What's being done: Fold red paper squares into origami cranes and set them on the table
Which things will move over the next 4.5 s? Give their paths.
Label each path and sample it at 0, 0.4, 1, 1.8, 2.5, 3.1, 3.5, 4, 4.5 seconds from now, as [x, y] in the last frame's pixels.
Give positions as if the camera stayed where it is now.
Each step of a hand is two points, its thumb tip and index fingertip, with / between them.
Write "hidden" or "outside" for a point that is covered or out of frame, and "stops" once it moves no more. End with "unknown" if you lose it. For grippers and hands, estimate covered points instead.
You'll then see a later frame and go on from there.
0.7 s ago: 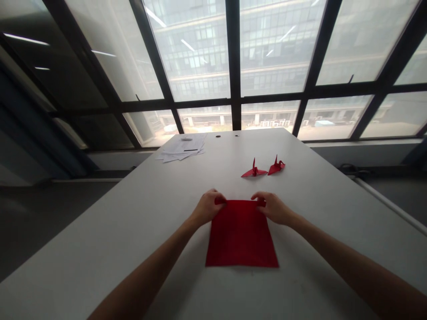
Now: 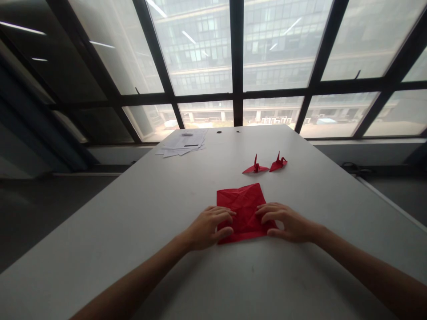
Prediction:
left hand: [234, 230]/[236, 223] [239, 219]/[238, 197] [234, 211]/[240, 204] [234, 206]/[240, 201] [231, 214]/[236, 198] [228, 209]/[233, 204] [226, 206]/[229, 206] [226, 204]/[228, 202] [227, 206]/[230, 208]
right hand: [264, 230]/[259, 225] [250, 212]/[243, 197] [253, 208]/[247, 208] [257, 205]/[256, 205] [250, 218]/[246, 200] [254, 210]/[248, 207] [255, 208]/[254, 210] stops

